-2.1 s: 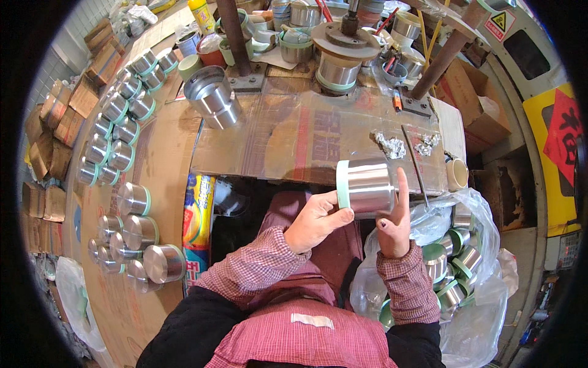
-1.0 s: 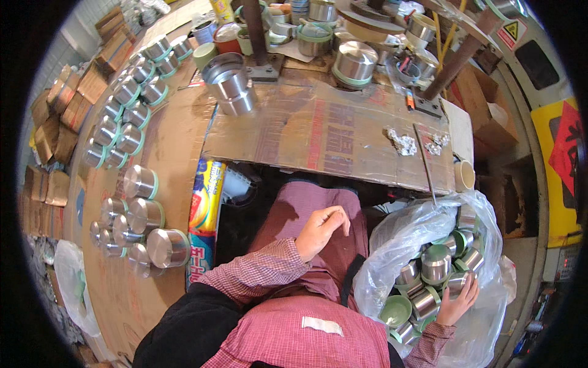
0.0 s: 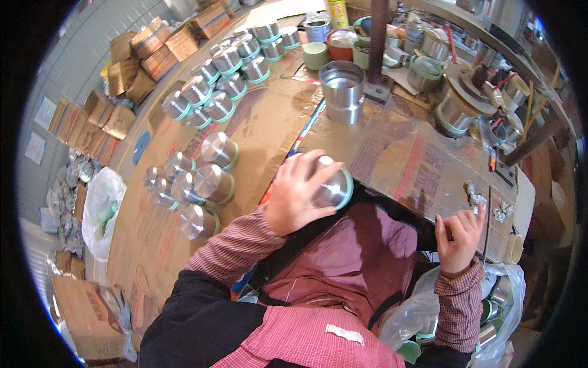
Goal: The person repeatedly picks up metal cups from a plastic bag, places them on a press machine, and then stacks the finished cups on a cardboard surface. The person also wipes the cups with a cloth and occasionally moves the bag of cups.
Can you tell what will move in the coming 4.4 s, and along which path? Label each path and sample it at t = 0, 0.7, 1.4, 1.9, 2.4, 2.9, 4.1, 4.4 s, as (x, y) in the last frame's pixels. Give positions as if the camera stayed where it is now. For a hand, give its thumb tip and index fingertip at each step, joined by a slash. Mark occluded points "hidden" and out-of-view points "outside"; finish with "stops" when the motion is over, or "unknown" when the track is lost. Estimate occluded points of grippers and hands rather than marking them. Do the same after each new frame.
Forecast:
steel cup with green rim: (454, 114) (454, 114) (484, 193) (478, 272) (469, 341) (469, 349) hidden hidden
steel cup with green rim: (330, 185) (391, 150) (457, 110) stops
steel cup with green rim: (220, 150) (220, 150) (220, 150) (220, 150) (220, 150) (221, 151) (361, 175) (398, 168)
left hand: (327, 209)/(337, 166) (389, 186)/(365, 120) (458, 125)/(432, 78) (431, 204)/(438, 179) (366, 235)/(360, 250) (223, 167)/(223, 144) (332, 187)/(356, 142) (381, 185)/(396, 135)
right hand: (441, 219)/(446, 226) (460, 134)/(481, 139) (477, 209)/(502, 198) (470, 286)/(495, 278) (461, 347)/(483, 350) (462, 347)/(478, 344) (465, 267)/(463, 269) (453, 216)/(455, 213)

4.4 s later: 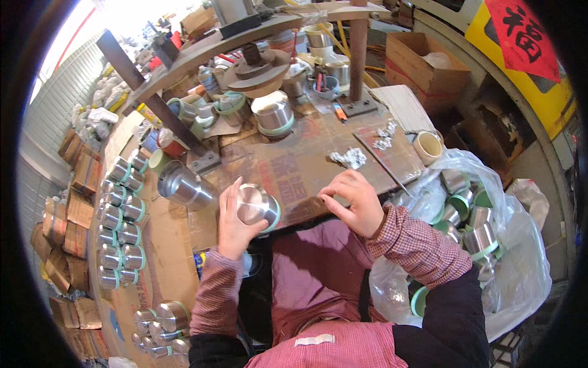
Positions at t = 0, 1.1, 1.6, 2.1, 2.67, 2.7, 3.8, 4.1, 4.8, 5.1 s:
steel cup with green rim: (273, 114) (315, 146) (466, 213) (494, 269) hidden hidden hidden hidden hidden hidden
steel cup with green rim: (256, 207) (265, 114) (274, 116) (274, 116) (274, 116) (274, 116) (274, 116) (275, 112) (397, 207) (474, 249)
steel cup with green rim: (174, 316) (174, 316) (174, 316) (174, 316) (174, 316) (173, 313) (242, 208) (236, 182) (276, 111) (271, 115)
left hand: (264, 225)/(239, 182) (266, 119)/(226, 106) (269, 165)/(242, 146) (285, 246)/(285, 230) (202, 308)/(182, 298) (197, 311)/(174, 299) (260, 228)/(222, 186) (253, 198)/(206, 170) (288, 120)/(249, 103) (305, 180)/(267, 151)
right hand: (327, 198)/(327, 195) (304, 159)/(333, 124) (452, 236)/(486, 215) (491, 270)/(506, 264) (427, 216)/(429, 207) (420, 214)/(421, 204) (307, 165)/(313, 150) (269, 124)/(300, 91) (396, 232)/(435, 185) (468, 262)/(499, 244)

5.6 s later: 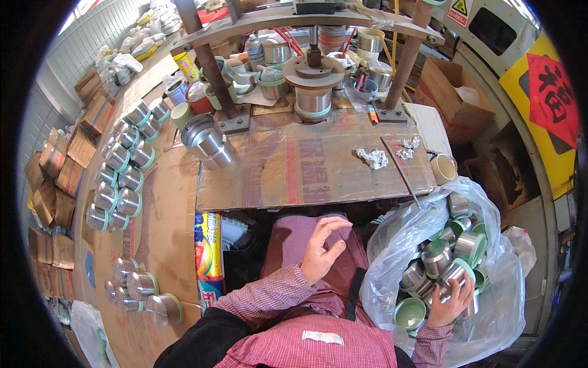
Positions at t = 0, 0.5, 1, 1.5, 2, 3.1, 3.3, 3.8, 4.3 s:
steel cup with green rim: (312, 101) (312, 101) (312, 101) (312, 101) (312, 101) (312, 101) (312, 101) (314, 97) (349, 134)
steel cup with green rim: (164, 309) (164, 309) (164, 309) (164, 309) (164, 309) (165, 307) (174, 305) (194, 284) (286, 103)
steel cup with green rim: (114, 290) (114, 290) (112, 293) (120, 270) (159, 212) stops
left hand: (343, 244)/(348, 226) (280, 269)/(284, 255) (119, 293)/(110, 290) (128, 264)/(120, 259) (130, 275)/(119, 270) (176, 318)/(142, 312) (191, 321)/(151, 309) (211, 306)/(187, 280) (300, 120)/(264, 98)
right hand: (442, 291)/(452, 283) (434, 276)/(439, 267) (407, 240)/(409, 234) (375, 244)/(370, 239) (347, 245)/(343, 240) (330, 233)/(323, 228) (323, 219)/(316, 213) (312, 113)/(344, 90) (347, 147)/(373, 123)

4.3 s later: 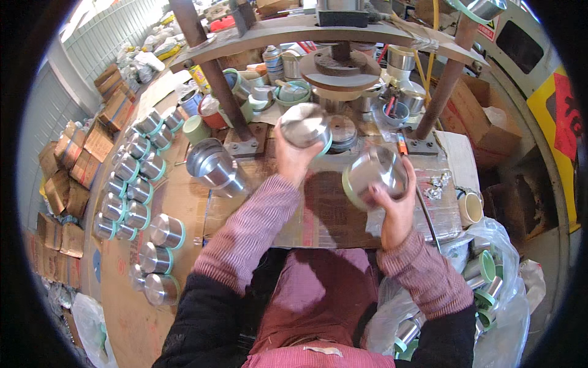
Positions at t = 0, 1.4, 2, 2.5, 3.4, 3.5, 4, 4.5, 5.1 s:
steel cup with green rim: (375, 177) (484, 323) (483, 339) hidden hidden hidden hidden hidden hidden
steel cup with green rim: (306, 128) (340, 125) (340, 125) (340, 125) (340, 125) (340, 125) (340, 125) (343, 112) (389, 222)
steel cup with green rim: (167, 231) (167, 231) (167, 231) (167, 231) (171, 226) (171, 228) (257, 229) (281, 143) (340, 125)
clear plastic bag of cups: (464, 294) (456, 325) (462, 329) (457, 308) stops
left hand: (321, 146)/(283, 119) (385, 319)/(389, 317) (392, 338)/(388, 341) (328, 282)/(324, 292) (173, 232)/(151, 210) (172, 233)/(151, 211) (254, 247)/(233, 204) (286, 157)/(243, 128) (338, 161)/(302, 122)
right hand: (372, 189)/(402, 159) (471, 327)/(495, 318) (480, 339)/(491, 338) (473, 305)/(470, 319) (359, 289)/(374, 297) (357, 287)/(372, 294) (354, 198)/(358, 196) (328, 119)/(375, 94) (379, 247)/(412, 200)

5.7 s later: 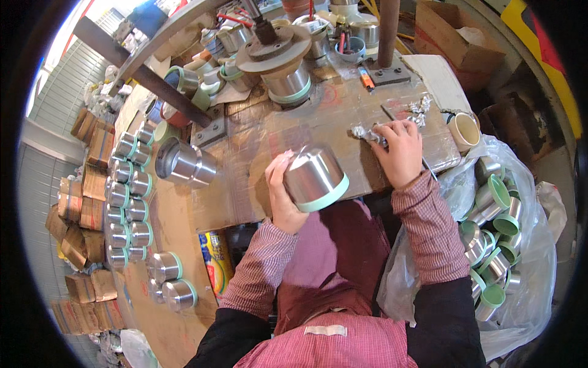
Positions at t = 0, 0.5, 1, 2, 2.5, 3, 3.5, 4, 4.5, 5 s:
steel cup with green rim: (315, 178) (315, 178) (330, 169) (331, 169) (337, 170) (332, 168) (340, 165) (318, 167) (296, 181) (360, 235)
crumpled white cloth: (369, 135) (340, 170) (359, 153) (355, 153) (350, 172) (357, 150) (336, 174) (386, 135) stops
left hand: (318, 187)/(286, 158) (316, 180)/(294, 151) (324, 174)/(320, 139) (326, 172)/(325, 139) (324, 173)/(324, 141) (323, 173)/(324, 139) (323, 173)/(326, 139) (314, 176)/(289, 146) (279, 194)/(294, 170) (285, 257)/(271, 220)
right hand: (375, 142)/(378, 128) (351, 182)/(352, 171) (357, 177)/(359, 166) (355, 176)/(358, 168) (356, 189)/(358, 182) (353, 175)/(357, 165) (348, 187)/(349, 180) (390, 150)/(390, 135) (339, 225)/(354, 166) (372, 259)/(397, 191)

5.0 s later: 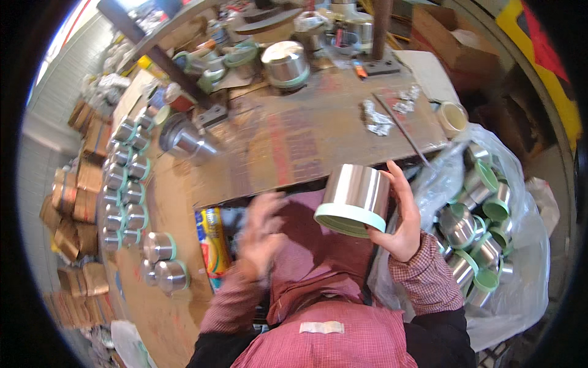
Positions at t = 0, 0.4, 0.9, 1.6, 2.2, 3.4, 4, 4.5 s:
steel cup with green rim: (354, 200) (489, 220) hidden hidden hidden hidden hidden hidden
steel cup with green rim: (160, 247) (158, 245) (154, 223) (233, 171) (240, 84) (285, 66) stops
steel cup with green rim: (286, 64) (286, 64) (286, 64) (286, 64) (285, 62) (398, 109) (491, 258) hidden
left hand: (280, 231)/(268, 196) (158, 261)/(142, 245) (159, 235)/(133, 212) (248, 195)/(200, 162) (254, 90)/(206, 92) (307, 129)/(279, 95) (337, 221)/(333, 230) (242, 269)/(252, 271)
right hand: (365, 228)/(387, 162) (484, 231)/(505, 207) (429, 190)/(434, 189) (298, 92)/(323, 61) (286, 77)/(321, 40) (426, 131)/(418, 112) (501, 264)/(509, 258) (446, 194)/(453, 214)

